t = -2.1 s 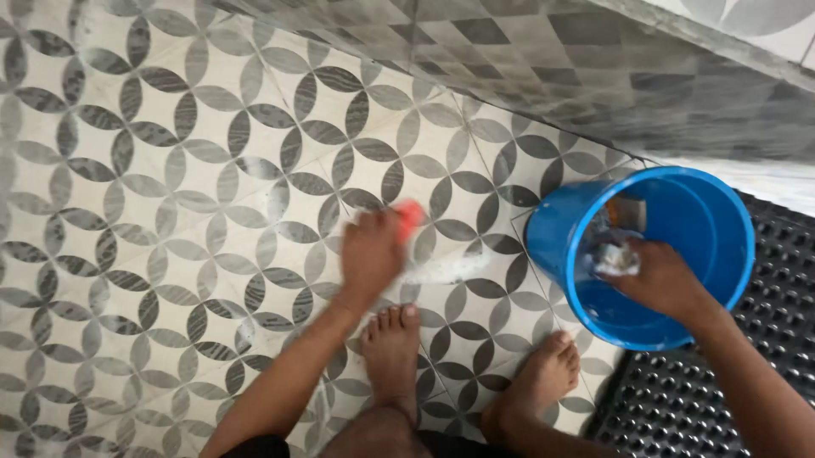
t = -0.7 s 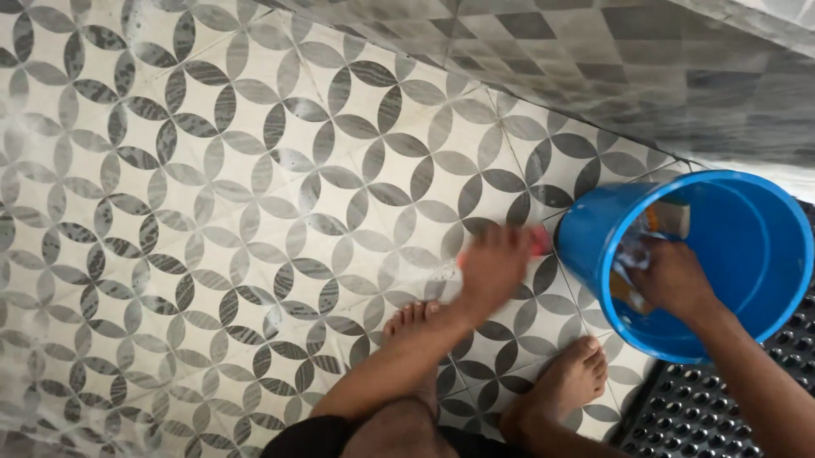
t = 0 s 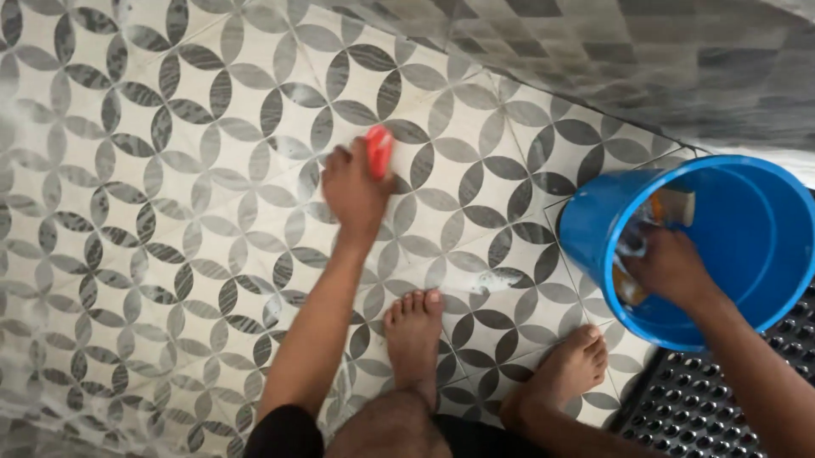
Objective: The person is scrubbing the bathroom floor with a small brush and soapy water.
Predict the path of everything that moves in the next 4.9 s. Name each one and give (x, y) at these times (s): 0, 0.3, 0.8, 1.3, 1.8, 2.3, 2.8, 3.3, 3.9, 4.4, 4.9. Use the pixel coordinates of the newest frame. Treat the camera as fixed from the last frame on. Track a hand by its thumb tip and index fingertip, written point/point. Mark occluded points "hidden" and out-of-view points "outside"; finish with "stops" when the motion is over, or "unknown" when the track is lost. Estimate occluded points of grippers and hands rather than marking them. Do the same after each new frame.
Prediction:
small red scrub brush: (376, 158) (465, 241) (395, 95) (491, 222) (496, 195) (443, 137) (475, 159) (495, 109) (499, 88) (547, 160) (504, 132)
soapy yellow sponge: (634, 242) (639, 241) (643, 237) (655, 244) (677, 261) (679, 256) (678, 259) (680, 263) (672, 265) (674, 270) (687, 279)
left hand: (386, 170)/(365, 143) (463, 256)/(463, 230) (399, 110)/(383, 78) (497, 231)/(505, 214) (496, 199)/(506, 180) (443, 152)/(437, 125) (472, 166)/(470, 147) (506, 101)/(490, 88) (495, 95)/(498, 69) (567, 161)/(572, 146) (511, 125)/(513, 114)
right hand: (620, 253)/(622, 236) (627, 267)/(626, 243) (620, 284)/(624, 250) (641, 289)/(632, 248) (652, 302)/(644, 262) (653, 301)/(646, 275) (650, 306)/(647, 278) (649, 306)/(645, 273) (654, 312)/(650, 285) (658, 319)/(654, 293) (661, 325)/(658, 300)

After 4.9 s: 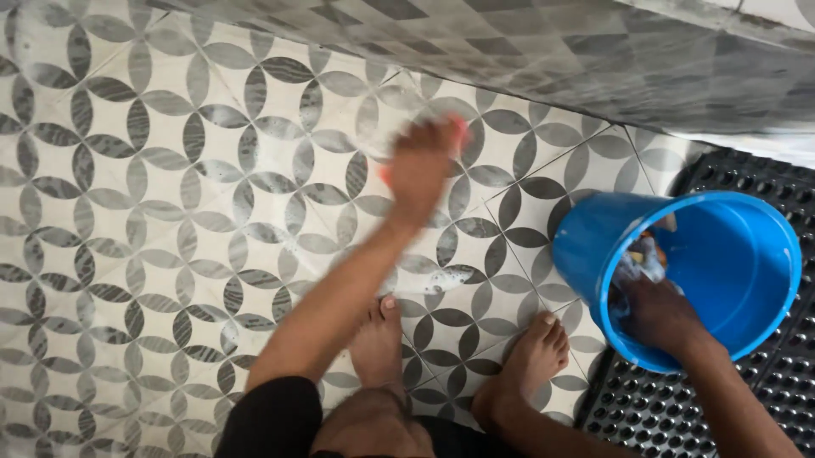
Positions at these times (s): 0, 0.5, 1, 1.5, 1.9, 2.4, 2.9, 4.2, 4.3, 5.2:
small red scrub brush: (433, 148) (397, 102) (454, 169) (423, 132) (474, 214) (283, 105) (444, 116) (505, 153) (530, 149) (549, 162)
left hand: (439, 140)/(438, 129) (399, 97)/(401, 81) (465, 169)/(469, 154) (434, 123)/(429, 107) (487, 215)/(495, 197) (299, 117)/(262, 91) (446, 129)/(435, 100) (563, 128)/(549, 124) (586, 134)/(573, 128) (594, 146)/(577, 143)
right hand: (621, 317)/(616, 291) (616, 316)/(608, 277) (618, 316)/(611, 281) (620, 319)/(612, 291) (618, 316)/(608, 278) (619, 320)/(612, 297) (612, 319)/(607, 284) (608, 326)/(606, 302) stops

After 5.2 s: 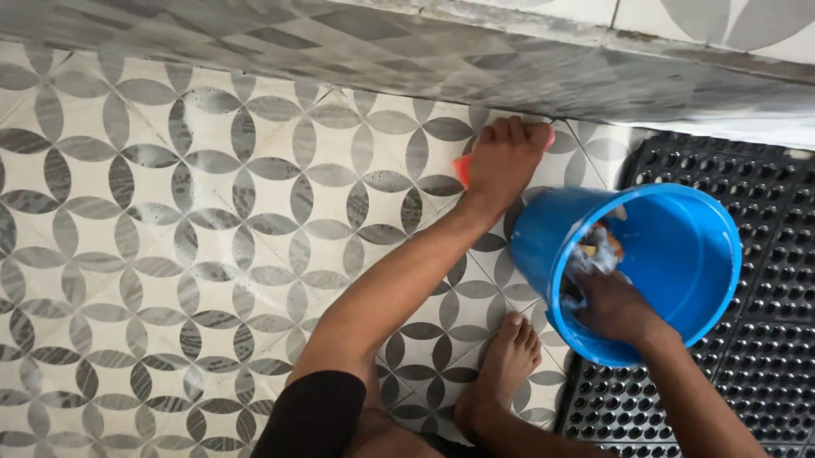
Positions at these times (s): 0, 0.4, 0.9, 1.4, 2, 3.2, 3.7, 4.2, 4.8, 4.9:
small red scrub brush: (499, 154) (433, 191) (437, 179) (155, 113) (264, 168) (45, 115) outside (147, 194) (385, 194) (392, 195)
left hand: (541, 134)/(525, 132) (452, 176)/(452, 171) (480, 163)/(478, 153) (167, 113)/(113, 92) (277, 181)/(242, 152) (63, 118)/(13, 115) outside unknown
right hand: (574, 306)/(570, 285) (567, 306)/(564, 283) (570, 311)/(564, 282) (580, 310)/(570, 275) (617, 292)/(610, 276) (496, 313)/(501, 317) (496, 317)/(499, 322) (505, 316)/(509, 319) (622, 279)/(620, 260) (611, 288)/(607, 270)

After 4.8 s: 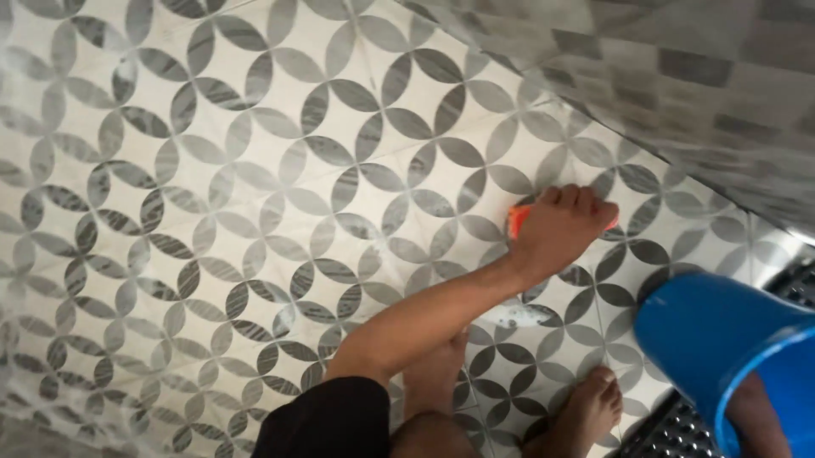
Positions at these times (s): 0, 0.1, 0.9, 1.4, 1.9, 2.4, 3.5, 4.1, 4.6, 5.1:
small red scrub brush: (558, 219) (562, 222) (357, 42) (551, 164) (543, 167) (546, 169) (530, 192) (581, 161) (671, 175) (694, 217)
blue plastic bucket: (736, 363) (736, 363) (736, 363) (736, 363) (736, 363) (724, 331) outside stops
soapy yellow sponge: hidden hidden hidden hidden (729, 351) (734, 316) outside hidden hidden hidden
left hand: (588, 217)/(593, 208) (592, 232)/(597, 220) (374, 61)/(327, 12) (550, 182)/(553, 143) (541, 187)/(542, 150) (546, 188)/(537, 159) (500, 218)/(529, 149) (576, 184)/(576, 145) (690, 172)/(698, 159) (694, 232)/(712, 208)
right hand: (714, 372)/(718, 353) (698, 377)/(699, 357) (688, 321)/(672, 312) (629, 330)/(624, 304) (772, 364)/(805, 337) outside outside (753, 402)/(773, 386) (723, 380)/(752, 359) (749, 393)/(770, 372)

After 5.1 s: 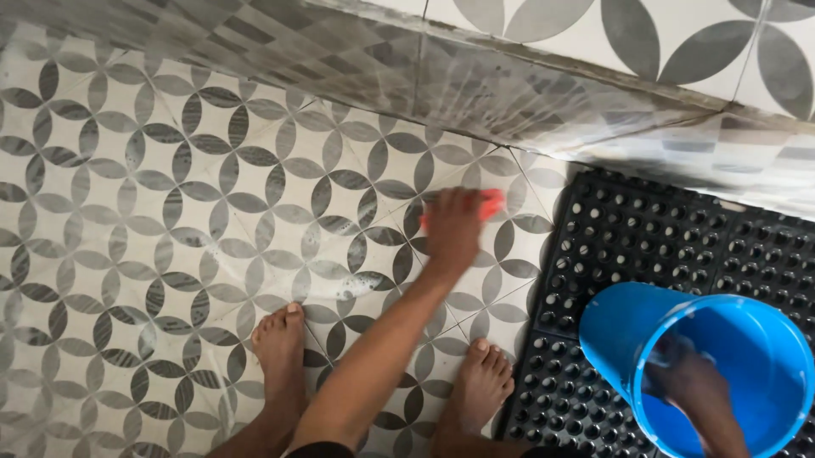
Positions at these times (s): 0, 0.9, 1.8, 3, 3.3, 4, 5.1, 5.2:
small red scrub brush: (469, 207) (399, 212) (425, 144) (539, 180) (465, 158) (509, 167) (522, 273) (517, 283)
soapy yellow sponge: hidden hidden (574, 182) (675, 350) (679, 350) (669, 339) (675, 320) (675, 311)
left hand: (477, 220)/(476, 197) (408, 228)/(390, 200) (435, 162)/(414, 134) (542, 180)/(540, 164) (466, 167)/(453, 147) (509, 178)/(497, 160) (521, 287)/(512, 260) (517, 299)/(507, 271)

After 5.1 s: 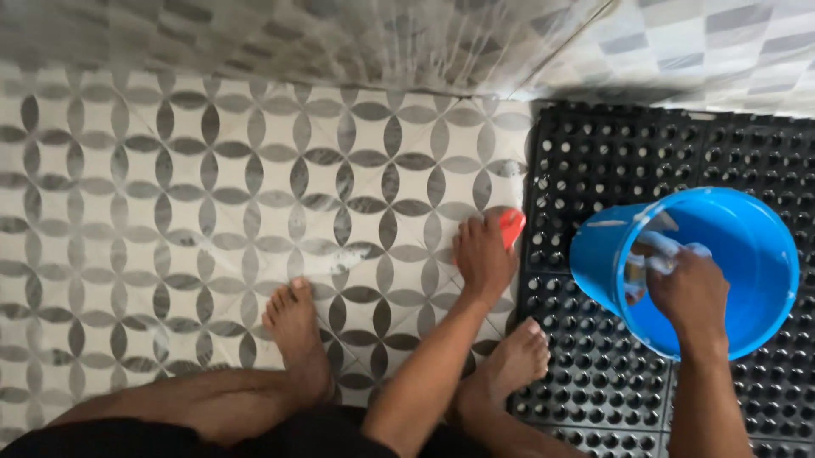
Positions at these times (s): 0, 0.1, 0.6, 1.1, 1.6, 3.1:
small red scrub brush: (507, 230) (503, 240) (334, 172) (429, 210) (392, 275) (208, 372)
left hand: (509, 244)/(495, 219) (506, 256)/(492, 229) (353, 181)/(320, 180) (439, 221)/(412, 206) (399, 293)/(383, 279) (222, 358)/(195, 372)
right hand: (655, 255)/(651, 238) (653, 258)/(652, 243) (636, 339)/(636, 323) (633, 310)/(624, 291) (581, 292)/(570, 275) (535, 402)/(534, 391)

